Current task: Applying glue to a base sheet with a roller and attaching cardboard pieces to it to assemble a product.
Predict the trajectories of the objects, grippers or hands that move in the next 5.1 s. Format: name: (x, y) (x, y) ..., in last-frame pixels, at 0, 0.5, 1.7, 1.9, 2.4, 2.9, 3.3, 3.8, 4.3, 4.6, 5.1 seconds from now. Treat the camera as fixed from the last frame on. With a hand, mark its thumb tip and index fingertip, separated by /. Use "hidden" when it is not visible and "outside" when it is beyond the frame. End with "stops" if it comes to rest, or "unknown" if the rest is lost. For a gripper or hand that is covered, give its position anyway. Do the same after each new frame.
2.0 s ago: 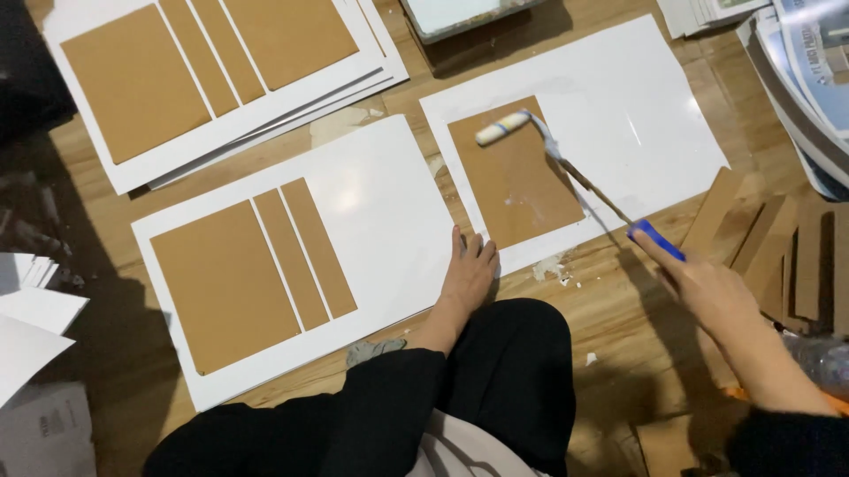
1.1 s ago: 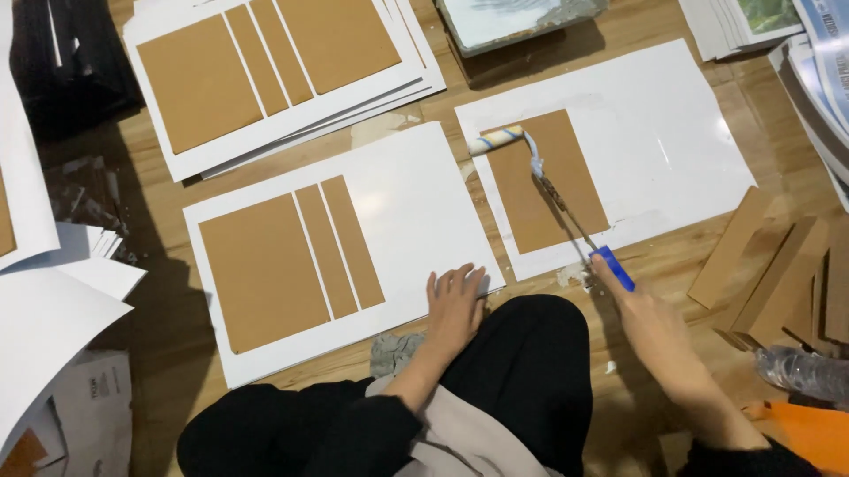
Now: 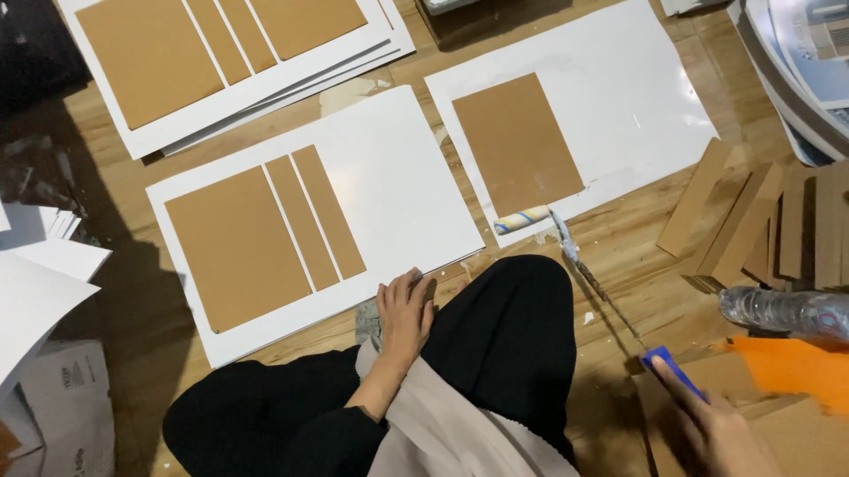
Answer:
glue roller with blue handle: (600, 291) (628, 238) (558, 14) outside outside outside outside outside hidden hidden hidden
brown cardboard panel: (519, 146) (519, 146) (519, 146) (519, 146) (524, 141) (473, 138) (417, 180) (371, 195) (369, 200) stops
left hand: (431, 306)/(428, 276) (491, 252)/(492, 237) (496, 218)/(498, 227) (500, 214)/(505, 226) (503, 210)/(503, 220) (471, 165)/(466, 177) (399, 201)/(393, 208) (327, 237)/(328, 234) (331, 240)/(330, 243) (331, 243)/(330, 247) (328, 246)/(326, 251)
right hand: (677, 421)/(665, 364) (702, 324)/(687, 280) (603, 85)/(605, 47) (562, 59)/(566, 39) (591, 159)/(592, 161) (507, 173)/(513, 169) (403, 221)/(411, 221) (434, 196)/(439, 194) (436, 210)/(441, 205) stops

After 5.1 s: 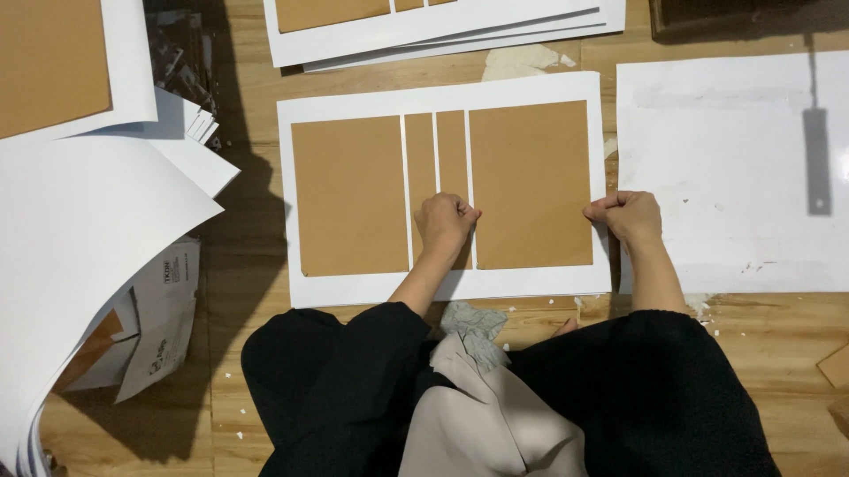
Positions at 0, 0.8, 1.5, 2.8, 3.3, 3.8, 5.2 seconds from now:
left hand: (473, 216)/(470, 221) (478, 227)/(470, 171) (476, 236)/(469, 178) (473, 235)/(468, 178) (474, 235)/(467, 177) (475, 235)/(468, 178) (479, 229)/(475, 179)

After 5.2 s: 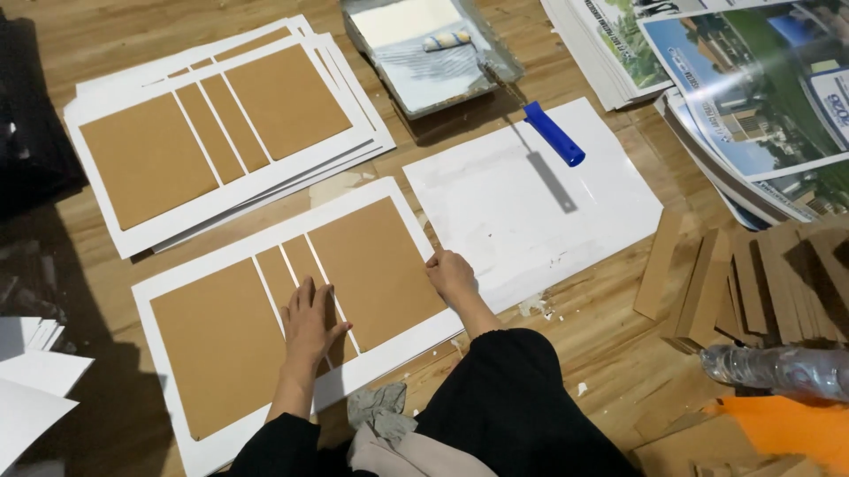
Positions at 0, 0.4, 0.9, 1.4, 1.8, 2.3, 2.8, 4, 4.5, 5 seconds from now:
left hand: (349, 324)/(331, 286) (344, 324)/(333, 301) (343, 328)/(334, 314) (360, 358)/(336, 311) (360, 351)/(338, 310) (359, 351)/(339, 311) (358, 353)/(339, 311) (362, 354)/(324, 300) (247, 322)/(227, 297) (306, 290)/(280, 263)
right hand: (431, 273)/(429, 272) (421, 286)/(427, 269) (438, 301)/(428, 267) (442, 316)/(428, 268) (436, 317)/(426, 266) (436, 316)/(427, 267) (438, 319)/(427, 269) (437, 315)/(433, 264) (334, 280)/(342, 242) (315, 285)/(327, 244)

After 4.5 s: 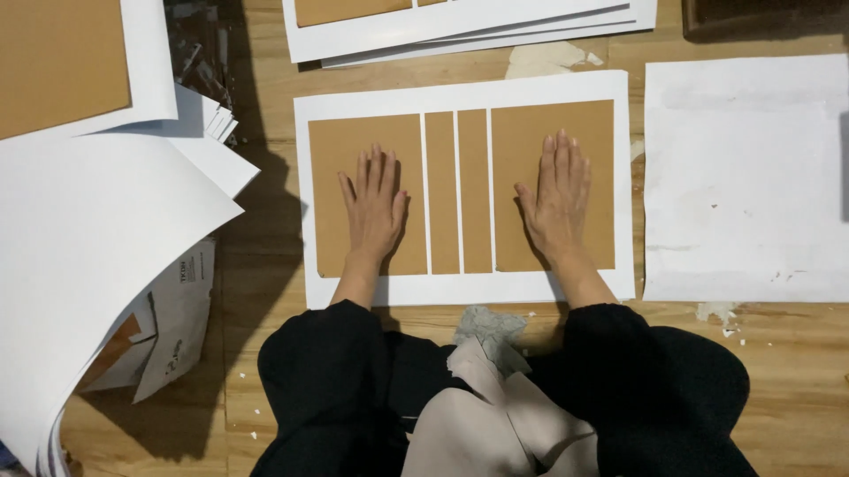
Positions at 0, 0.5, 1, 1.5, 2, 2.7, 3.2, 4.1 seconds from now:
brown cardboard panel: (553, 187) (553, 187) (553, 187) (553, 187) (562, 214) hidden hidden hidden
white and blue cover sheet with cardboard pieces: (463, 191) (463, 191) (463, 191) (470, 212) (472, 223) (541, 290) (472, 204) (469, 206)
gray wiping cloth: (492, 334) (492, 334) (492, 334) (492, 334) (492, 334) (492, 334) (490, 333) (498, 296)
left hand: (404, 193)/(392, 157) (474, 183)/(457, 139) (477, 232)/(451, 178) (463, 310)/(460, 281) (458, 303)/(459, 301) (417, 227)/(433, 218) (447, 230)/(436, 193) (496, 361)/(491, 357)
right hand: (516, 187)/(545, 142) (488, 181)/(519, 136) (500, 196)/(529, 154) (519, 302)/(518, 276) (529, 304)/(526, 298) (680, 217)/(654, 211) (473, 364)/(466, 339) (512, 286)/(518, 259)

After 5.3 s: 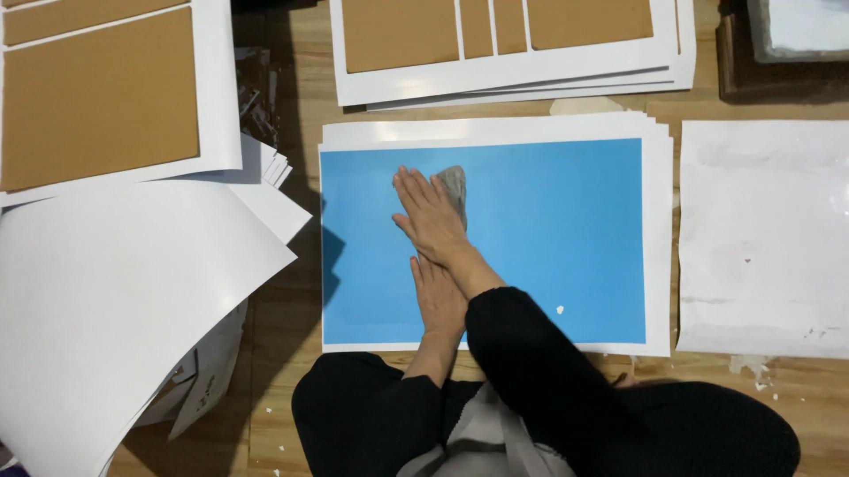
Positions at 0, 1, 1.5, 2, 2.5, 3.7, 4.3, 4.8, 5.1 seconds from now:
gray wiping cloth: (448, 193) (557, 331) (572, 273) (575, 216) (513, 174) (385, 282) (634, 265) (441, 304) (597, 322)
left hand: (465, 274)/(444, 245) (469, 276)/(445, 245) (490, 290)/(470, 252) (500, 291)/(483, 251) (499, 295)/(479, 252) (503, 289)/(483, 244) (437, 260)/(431, 238) (411, 246)/(398, 226) (414, 266)/(405, 239)
right hand: (399, 218)/(399, 181) (502, 314)/(528, 290) (522, 264)/(534, 237) (511, 197)/(542, 167) (458, 204)/(460, 163) (366, 330)/(340, 302) (579, 239)/(609, 214) (396, 331)/(398, 297) (543, 283)/(572, 264)

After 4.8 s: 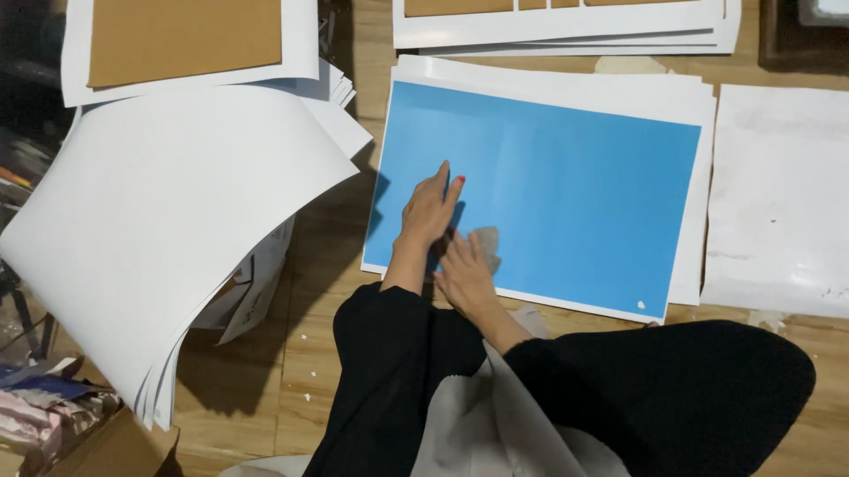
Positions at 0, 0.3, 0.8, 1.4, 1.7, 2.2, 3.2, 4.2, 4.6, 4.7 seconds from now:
brown cardboard panel: hidden hidden hidden hidden hidden hidden hidden (708, 235) (635, 202) (632, 196)
white and blue cover sheet with cardboard pieces: (528, 199) (525, 199) (531, 196) (528, 196) (538, 191) (534, 194) (536, 215) (571, 211) (544, 187) (542, 181)
gray wiping cloth: (482, 249) (638, 256) (537, 192) (528, 307) (549, 214) (526, 306) (532, 320) (540, 306) stops
left hand: (460, 181)/(444, 169) (458, 207)/(451, 180) (461, 198)/(462, 170) (458, 199)/(461, 172) (459, 196)/(462, 169) (459, 197)/(463, 170) (505, 297)/(518, 280) (571, 80)/(596, 34) (400, 221)/(381, 204) (393, 219)/(373, 206)
right hand: (437, 271)/(440, 239) (586, 227)/(616, 208) (502, 149)/(498, 150) (494, 271)/(488, 269) (544, 162)/(542, 156) (542, 248)/(534, 242) (551, 333)/(571, 322) outside (693, 233)/(697, 249) (690, 230)/(695, 244)

